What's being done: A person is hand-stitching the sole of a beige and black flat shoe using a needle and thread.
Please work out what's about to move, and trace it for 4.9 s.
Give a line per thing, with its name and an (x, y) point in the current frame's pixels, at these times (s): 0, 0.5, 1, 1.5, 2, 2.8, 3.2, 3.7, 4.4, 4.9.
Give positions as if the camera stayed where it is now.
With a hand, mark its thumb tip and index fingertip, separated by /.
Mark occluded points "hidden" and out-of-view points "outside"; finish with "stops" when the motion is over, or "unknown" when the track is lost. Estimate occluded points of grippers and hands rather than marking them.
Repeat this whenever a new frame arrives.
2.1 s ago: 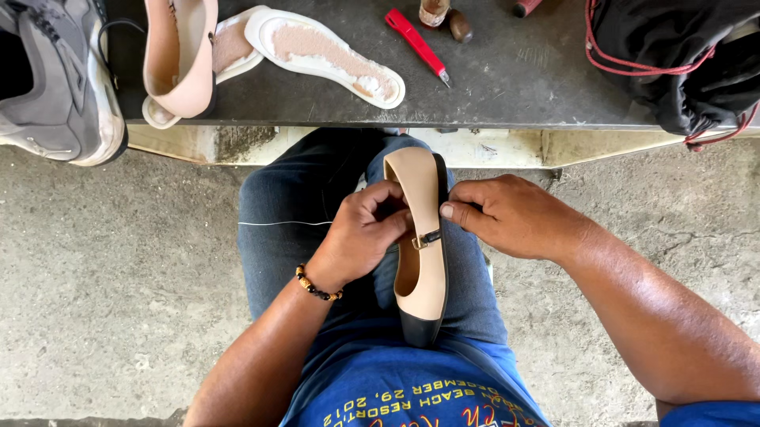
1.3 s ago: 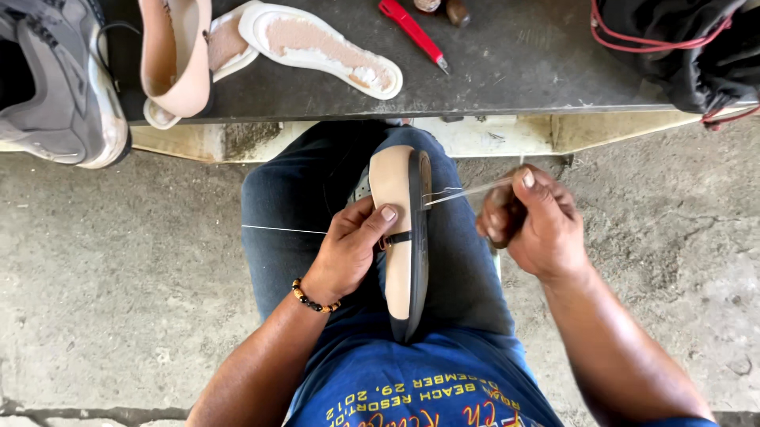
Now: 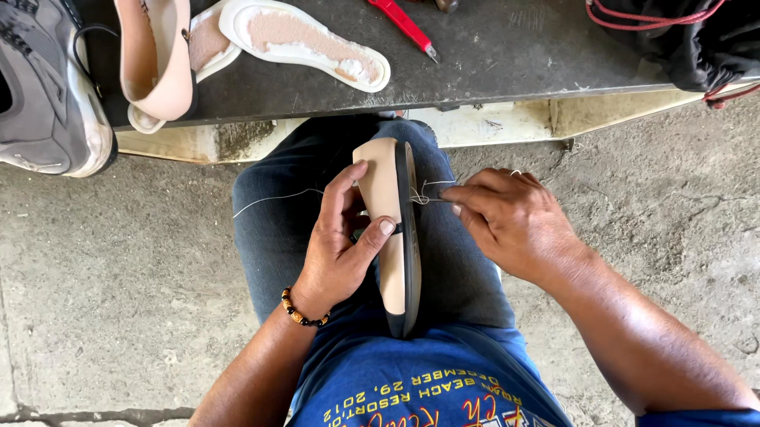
beige and black flat shoe: (392, 235) (402, 263) (391, 297) (395, 239) (394, 232) stops
stitching awl with wooden handle: (455, 202) (559, 263) (577, 241) (597, 216) (502, 200) (430, 187) (430, 200) (431, 216) (426, 214) (424, 207)
white thread: (424, 197) (480, 217) (462, 201) (442, 190) (422, 186) (421, 193) (429, 164) (415, 192) stops
left hand: (386, 223)/(362, 168) (428, 216)/(428, 183) (474, 193)/(489, 177) (385, 193)/(386, 144) (362, 197)/(346, 192) (373, 205)/(370, 221) (346, 197)/(339, 209) (383, 231)/(382, 208) (380, 231)/(384, 211) (388, 218)/(393, 195)
right hand: (457, 205)/(446, 199) (578, 273)/(546, 222) (436, 196)/(432, 190) (619, 178)/(604, 157) (455, 191)/(431, 158) (393, 218)/(434, 202) (415, 212)/(425, 203) (437, 225)/(421, 200) (441, 219)/(418, 205) (452, 212)/(425, 204)

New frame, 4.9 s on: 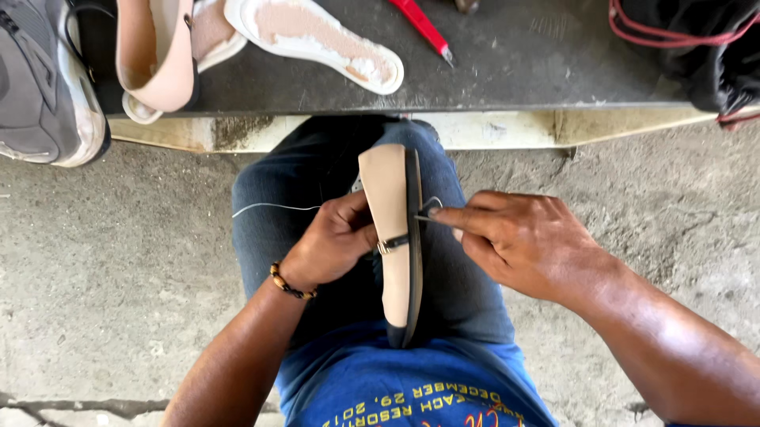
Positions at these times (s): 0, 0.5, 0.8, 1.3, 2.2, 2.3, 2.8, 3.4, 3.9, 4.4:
beige and black flat shoe: (395, 243) (405, 239) (412, 235) (420, 242) (404, 242) stops
stitching awl with wooden handle: (435, 221) (434, 217) (447, 207) (450, 204) (456, 200) (452, 208) (459, 209) (509, 248) (745, 230) (485, 202)
white thread: (431, 200) (431, 200) (431, 200) (396, 211) (466, 211) (466, 217) (439, 205) (457, 216) (482, 198) (435, 200)
left hand: (395, 229)/(401, 205) (409, 223)/(404, 211) (415, 215)/(415, 197) (385, 213)/(396, 207) (391, 218)/(388, 226) (375, 219)/(374, 200) (362, 219)/(340, 170) (393, 224)/(389, 227) stops
right hand: (465, 228)/(436, 217) (461, 215)/(435, 221) (452, 207)/(444, 209) (450, 198)/(457, 216) (420, 243)/(437, 225) (405, 253)/(433, 233) (463, 211)/(456, 204) (508, 233)/(480, 228) (564, 221)/(559, 200) (484, 197)/(477, 196)

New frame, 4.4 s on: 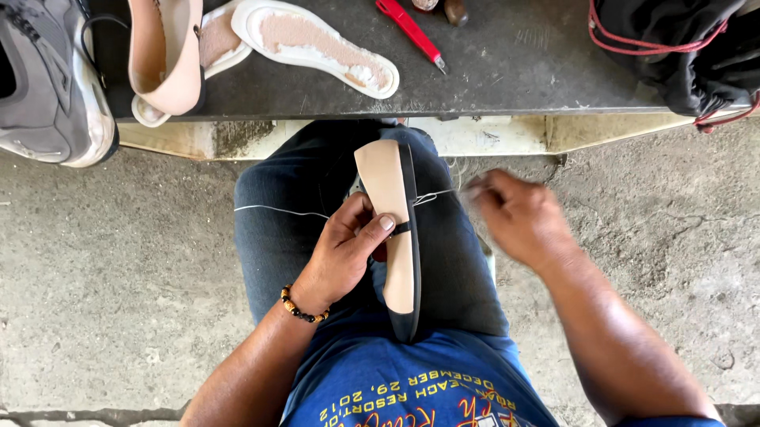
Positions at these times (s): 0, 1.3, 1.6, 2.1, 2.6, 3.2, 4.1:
beige and black flat shoe: (398, 237) (393, 235) (392, 235) (394, 237) (405, 237) (417, 240) (401, 233)
stitching awl with wooden handle: (477, 199) (437, 226) (431, 229) (437, 224) (427, 219) (446, 216) (456, 218)
white thread: (430, 197) (432, 198) (432, 198) (432, 198) (432, 198) (377, 208) (430, 197)
left hand: (392, 220)/(387, 228) (393, 235)/(389, 216) (389, 235)/(387, 216) (376, 240)/(389, 221) (403, 237)/(405, 220) (379, 231)/(374, 232) (402, 209)/(408, 209)
right hand: (476, 195)/(470, 194) (442, 238)/(426, 204) (440, 239)/(420, 215) (455, 230)/(428, 211) (459, 216)/(424, 215) (456, 218)/(445, 213) (420, 230)/(440, 221)

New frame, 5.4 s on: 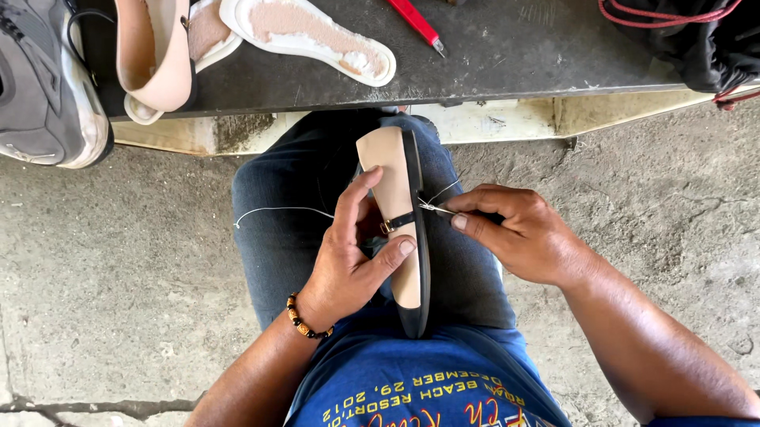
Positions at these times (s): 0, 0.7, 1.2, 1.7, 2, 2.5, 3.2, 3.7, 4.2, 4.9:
stitching awl with wooden handle: (454, 213) (447, 205) (442, 199) (438, 198) (435, 204) (438, 224) (438, 227) (435, 221) (422, 217) (447, 211)
white thread: (430, 204) (511, 176) (436, 171) (422, 200) (424, 209) (434, 194) (434, 194) (434, 194) (434, 194) (375, 213)
left hand: (407, 243)/(376, 172) (400, 243)/(369, 176) (402, 246)/(370, 208) (404, 244)/(386, 218) (363, 217)/(346, 229) (400, 233)/(396, 222) (391, 238)/(394, 224) (402, 227)/(409, 219) (394, 226)/(403, 217) (371, 224)/(381, 220)
right hand: (458, 212)/(444, 209) (735, 200)/(745, 187) (434, 212)/(435, 198) (415, 227)/(431, 210) (407, 232)/(439, 230) (453, 237)/(434, 215) (457, 232)/(430, 217) (474, 230)/(431, 213) (455, 216)/(417, 218) (439, 215)/(448, 214)

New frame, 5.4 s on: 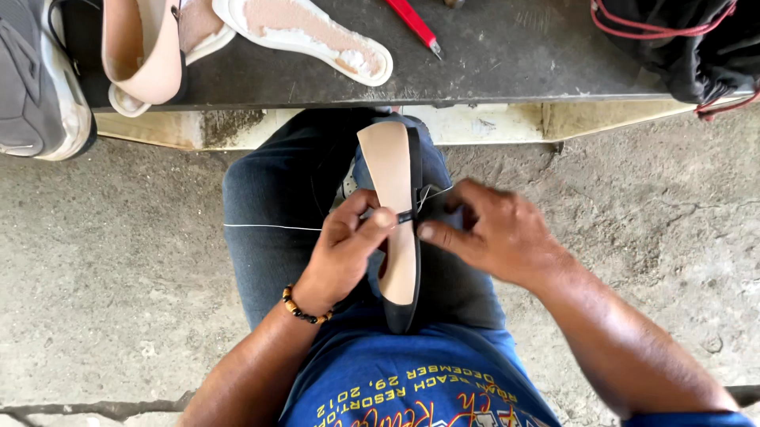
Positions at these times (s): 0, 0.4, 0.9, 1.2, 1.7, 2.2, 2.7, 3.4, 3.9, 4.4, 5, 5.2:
beige and black flat shoe: (399, 225) (399, 230) (403, 237) (404, 237) (406, 237) (400, 239) (398, 241) (399, 239) (395, 239) (400, 242) (407, 238) (407, 236)
stitching awl with wooden handle: (461, 211) (473, 214) (445, 227) (453, 216) (458, 230) (447, 223) (435, 217) (452, 230) (443, 248) (437, 243) (440, 231) (445, 232)
white thread: (431, 193) (445, 203) (435, 218) (435, 212) (437, 223) (503, 184) (425, 226) (440, 215) (440, 215) (440, 215) (379, 229) (361, 267)
left hand: (382, 208)/(393, 218) (396, 202)/(394, 221) (334, 215)/(308, 175) (426, 267)/(380, 186) (425, 266)/(392, 189) (415, 265)/(387, 190) (410, 278)/(373, 188) (409, 255)/(403, 233) (397, 254)/(399, 228) (412, 261)/(414, 229) (370, 247)/(372, 226) (340, 271)/(353, 271)
right hand: (426, 221)/(458, 228) (454, 218)/(457, 221) (428, 249)/(439, 243) (462, 223)/(446, 209) (463, 233)/(449, 219) outside/(730, 197) (402, 251)/(443, 251) (468, 249)/(445, 238) (456, 257)/(431, 238) (471, 252)/(437, 238) (463, 241)/(440, 226) (464, 237)/(448, 230)

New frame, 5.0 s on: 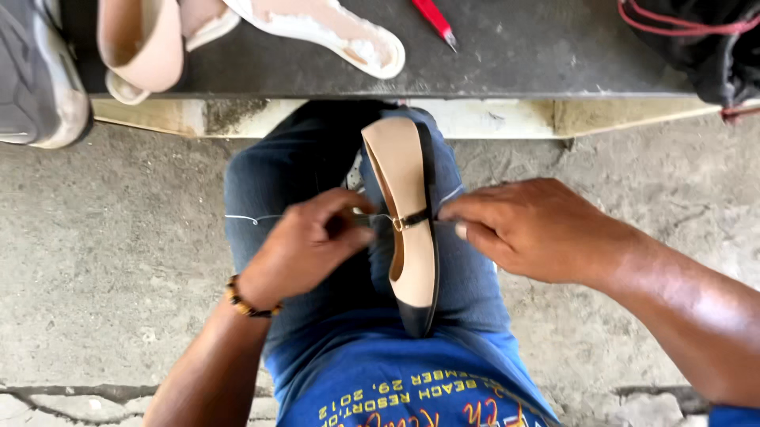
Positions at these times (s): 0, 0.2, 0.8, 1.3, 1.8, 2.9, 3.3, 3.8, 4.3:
stitching awl with wooden handle: (442, 219) (448, 220) (476, 209) (451, 222) (460, 221) (445, 208) (440, 203) (438, 214) (451, 249)
white thread: (380, 216) (362, 250) (444, 204) (437, 218) (441, 208) (466, 188) (475, 180) (428, 224) (442, 210)
left hand: (371, 234)/(373, 213) (340, 255)/(353, 256) (388, 225)/(400, 226) (405, 220)/(402, 217) (409, 253)/(358, 176) (410, 263)/(382, 187) (411, 266)/(377, 205) (361, 211)/(346, 219) (399, 252)/(402, 228)
right hand: (465, 230)/(442, 214) (466, 226)/(450, 219) (439, 231)/(486, 224) (411, 269)/(438, 250) (465, 230)/(459, 224) unknown

